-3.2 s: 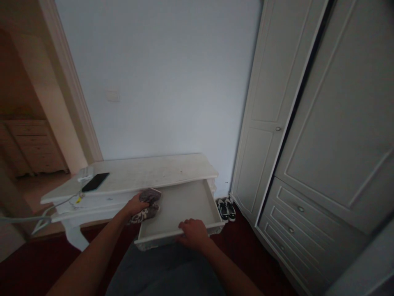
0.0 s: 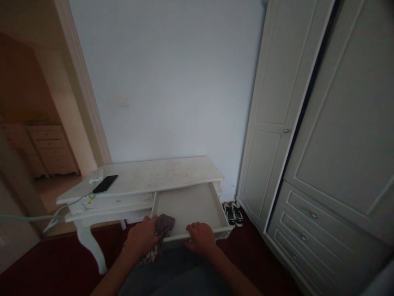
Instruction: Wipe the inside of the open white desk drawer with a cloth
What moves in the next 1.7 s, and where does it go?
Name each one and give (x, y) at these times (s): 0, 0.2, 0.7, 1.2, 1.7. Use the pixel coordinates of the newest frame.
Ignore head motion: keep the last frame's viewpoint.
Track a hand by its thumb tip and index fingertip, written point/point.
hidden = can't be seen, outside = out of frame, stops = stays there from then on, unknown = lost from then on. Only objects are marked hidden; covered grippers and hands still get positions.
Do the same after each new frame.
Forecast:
gray-brown patterned cloth: (161, 229) (179, 228) (209, 217) (204, 226) (182, 214)
left hand: (161, 232)/(158, 222) (175, 233)/(175, 219) (212, 226)/(210, 211) (209, 236)/(209, 214) (183, 211)/(184, 199)
right hand: (183, 244)/(188, 234) (184, 242)/(187, 226) (205, 220)/(205, 204) (195, 226)/(195, 209) (186, 210)/(184, 199)

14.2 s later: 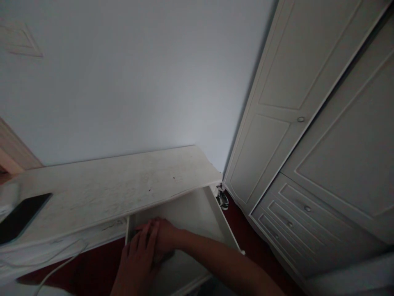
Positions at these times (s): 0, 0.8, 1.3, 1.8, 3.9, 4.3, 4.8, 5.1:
gray-brown patterned cloth: (158, 253) (211, 219) (199, 225) (207, 204) (192, 220) (215, 232) (158, 243) (182, 217)
left hand: (150, 254)/(159, 224) (212, 230)/(216, 216) (192, 233)/(202, 218) (208, 211)/(209, 203) (184, 225)/(193, 214) (216, 234)/(217, 233) (143, 247)/(160, 231) (175, 218)/(184, 210)
right hand: (143, 252)/(135, 234) (196, 260)/(201, 258) (194, 266)/(204, 264) (196, 262)/(205, 263) (200, 246)/(207, 255) stops

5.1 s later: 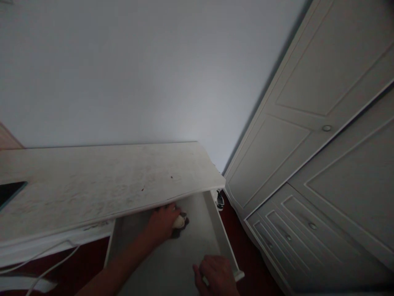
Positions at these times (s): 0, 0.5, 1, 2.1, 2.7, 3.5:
gray-brown patterned cloth: (177, 223) (186, 266) (174, 227) (167, 237) (207, 246) (167, 234)
left hand: (170, 224)/(179, 215) (187, 269)/(192, 257) (164, 227)/(174, 215) (160, 241)/(169, 224) (214, 254)/(214, 254) (161, 234)/(171, 222)

